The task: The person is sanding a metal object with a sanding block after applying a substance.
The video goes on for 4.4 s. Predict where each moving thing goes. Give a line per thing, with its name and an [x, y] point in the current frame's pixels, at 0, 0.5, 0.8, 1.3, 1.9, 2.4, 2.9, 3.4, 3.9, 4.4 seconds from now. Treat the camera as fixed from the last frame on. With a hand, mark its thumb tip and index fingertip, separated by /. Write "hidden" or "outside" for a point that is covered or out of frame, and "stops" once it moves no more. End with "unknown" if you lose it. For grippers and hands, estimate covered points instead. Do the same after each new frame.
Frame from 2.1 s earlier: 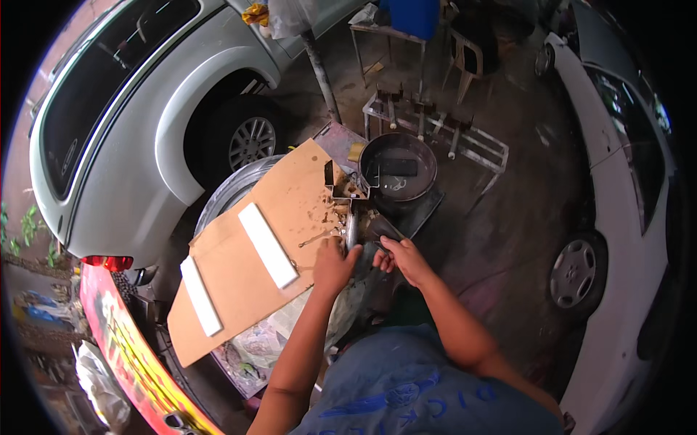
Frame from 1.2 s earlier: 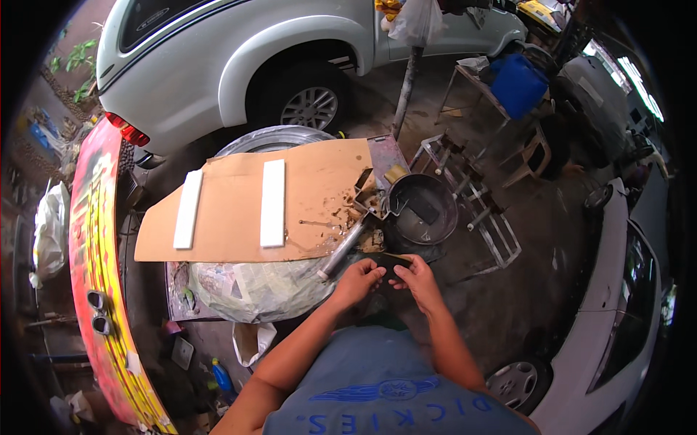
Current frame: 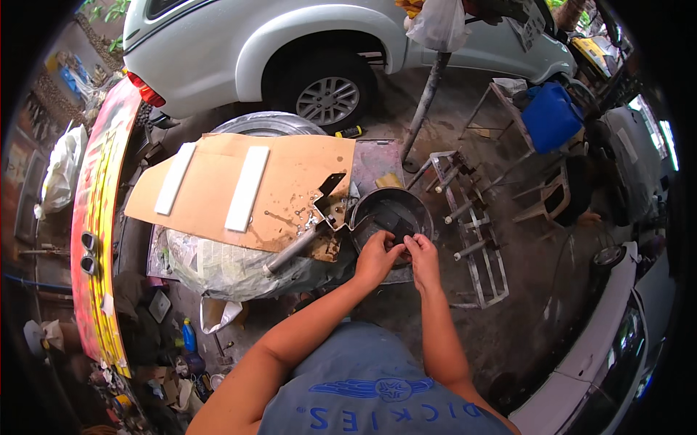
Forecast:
metal bracket with tube handle: [318, 226] [318, 226] [318, 226] [310, 235] [303, 232] [307, 230] [307, 229] [302, 232] [307, 230] [325, 226]
dark piece of sandpaper: [397, 244] [401, 240] [433, 228] [308, 243] [292, 260] [295, 267] [305, 254] [315, 240] [327, 224] [322, 242]
left hand: [399, 246]/[391, 238] [396, 253]/[390, 250] [355, 272]/[349, 259] [280, 276]/[269, 261] [286, 279]/[275, 269] [285, 277]/[277, 269] [286, 278]/[275, 268] [287, 277]/[276, 268] [289, 276]/[279, 260] [314, 257]/[305, 245]
right hand: [407, 237]/[407, 241] [402, 238]/[401, 234] [431, 226]/[435, 224] [303, 247]/[309, 242] [292, 259]/[303, 261] [293, 269]/[304, 270] [301, 251]/[312, 248] [315, 234]/[323, 232] [324, 226]/[332, 218] [330, 260]/[321, 238]

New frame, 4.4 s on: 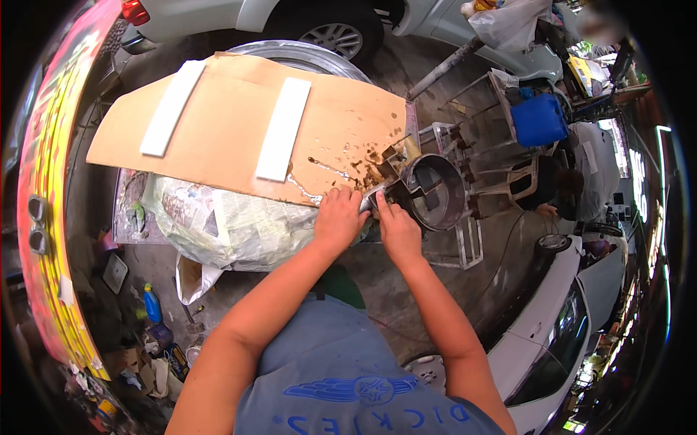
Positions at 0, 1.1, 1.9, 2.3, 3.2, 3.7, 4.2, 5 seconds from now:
dark piece of sandpaper: [377, 200] [375, 212] [380, 181] [378, 184] [381, 182] [379, 181] [378, 179] [348, 220]
left hand: [365, 215]/[357, 202] [377, 221]/[373, 199] [381, 192]/[368, 175] [377, 189]/[365, 171] [381, 192]/[368, 176] [382, 191]/[367, 177] [381, 189]/[367, 173] [358, 215]/[343, 214]
right hand: [383, 219]/[378, 197] [388, 220]/[378, 206] [393, 182]/[381, 161] [394, 183]/[381, 162] [393, 184]/[381, 162] [391, 183]/[380, 162] [391, 181]/[378, 159] [426, 196]/[425, 190]

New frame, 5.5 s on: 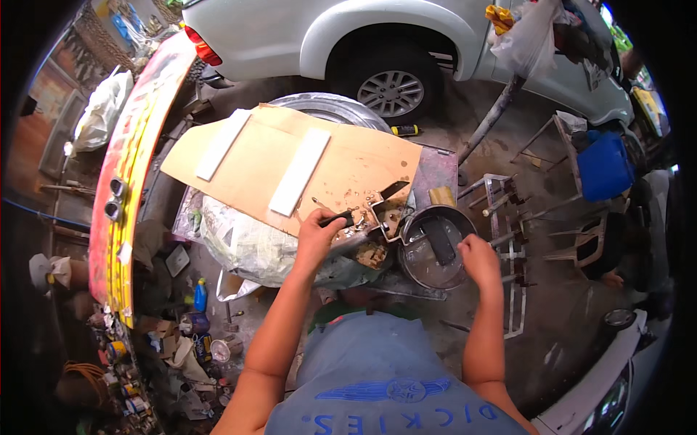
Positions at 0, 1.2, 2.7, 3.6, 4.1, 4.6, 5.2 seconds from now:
dark piece of sandpaper: [335, 219] [380, 234] [373, 226] stops
left hand: [344, 221]/[339, 221] [373, 237]/[379, 232] [366, 229]/[374, 223] stops
right hand: [457, 246]/[462, 247] [395, 240]/[396, 238] [386, 232]/[389, 230] stops

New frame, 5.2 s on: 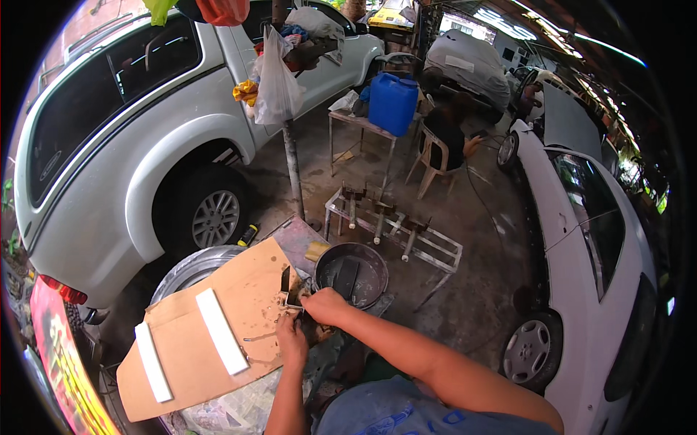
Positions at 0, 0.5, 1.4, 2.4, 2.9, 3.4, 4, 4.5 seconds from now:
dark piece of sandpaper: [301, 315] [298, 312] [330, 322] [324, 327] [343, 321] [411, 339] [436, 355] [439, 362]
left hand: [297, 321]/[297, 315] [296, 317]/[293, 311] [323, 328]/[323, 322] [308, 325]/[315, 328] [322, 320]/[327, 320] [406, 338]/[401, 328] [431, 358]/[429, 357] [431, 362]/[431, 361]
right hand: [310, 309]/[311, 306] [319, 309]/[312, 298] [335, 320]/[330, 314] [342, 330]/[340, 323] [358, 324]/[357, 314] [412, 340]/[412, 335] [440, 354]/[441, 348] [440, 362]/[442, 358]

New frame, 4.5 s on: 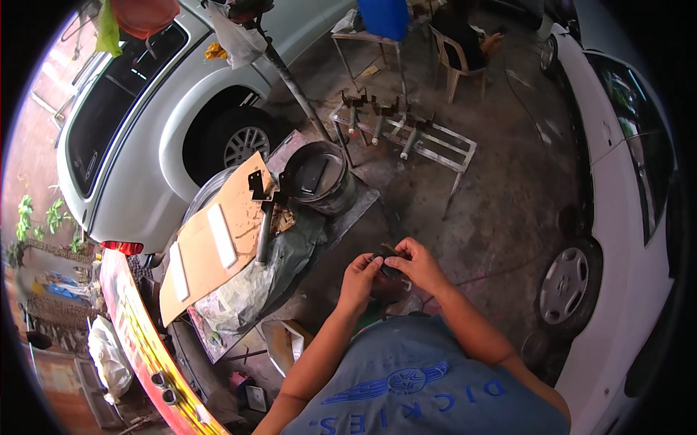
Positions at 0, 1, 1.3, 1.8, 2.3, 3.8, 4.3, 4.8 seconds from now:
metal bracket with tube handle: [268, 208] [268, 208] [268, 208] [268, 208] [268, 208] [271, 214] [226, 195] [233, 200]
dark piece of sandpaper: [389, 261] [398, 261] [393, 259] [373, 203] [324, 164] [291, 184] [300, 180] [325, 189]
left hand: [378, 259]/[381, 259] [390, 263]/[393, 261] [379, 256]/[381, 251] [361, 210]/[364, 208] [351, 199]/[353, 200] [264, 240]/[274, 239] [219, 216]/[220, 214] [241, 209]/[237, 204]
right hand: [387, 261]/[394, 257] [403, 262]/[401, 259] [392, 264]/[390, 247] [370, 209]/[371, 206] [330, 166]/[332, 163] [293, 182]/[291, 184] [302, 182]/[300, 180] [326, 193]/[331, 188]

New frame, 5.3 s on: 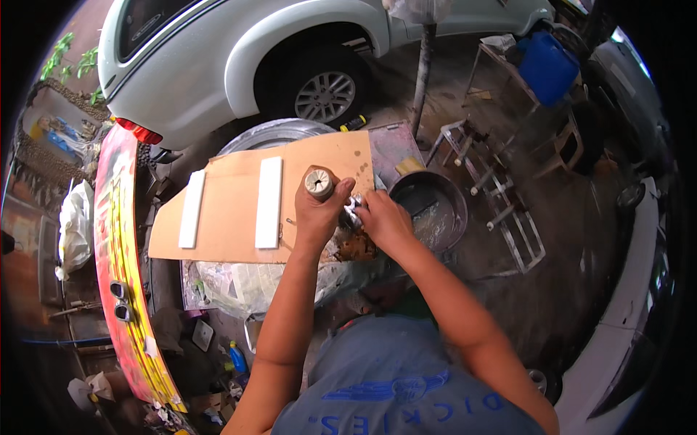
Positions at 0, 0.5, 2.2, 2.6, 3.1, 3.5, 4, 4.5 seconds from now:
dark piece of sandpaper: [360, 204] [359, 209] [388, 216] [370, 223] stops
left hand: [348, 183]/[335, 185] [349, 180]/[337, 185] [372, 176]/[360, 171] [367, 168]/[355, 166] [368, 171]/[358, 168] [371, 172]/[361, 167] [372, 170]/[361, 165] [375, 177]/[366, 166]
right hand: [359, 209]/[368, 204] [359, 213]/[367, 208] [382, 223]/[388, 218] [368, 229]/[366, 219] stops

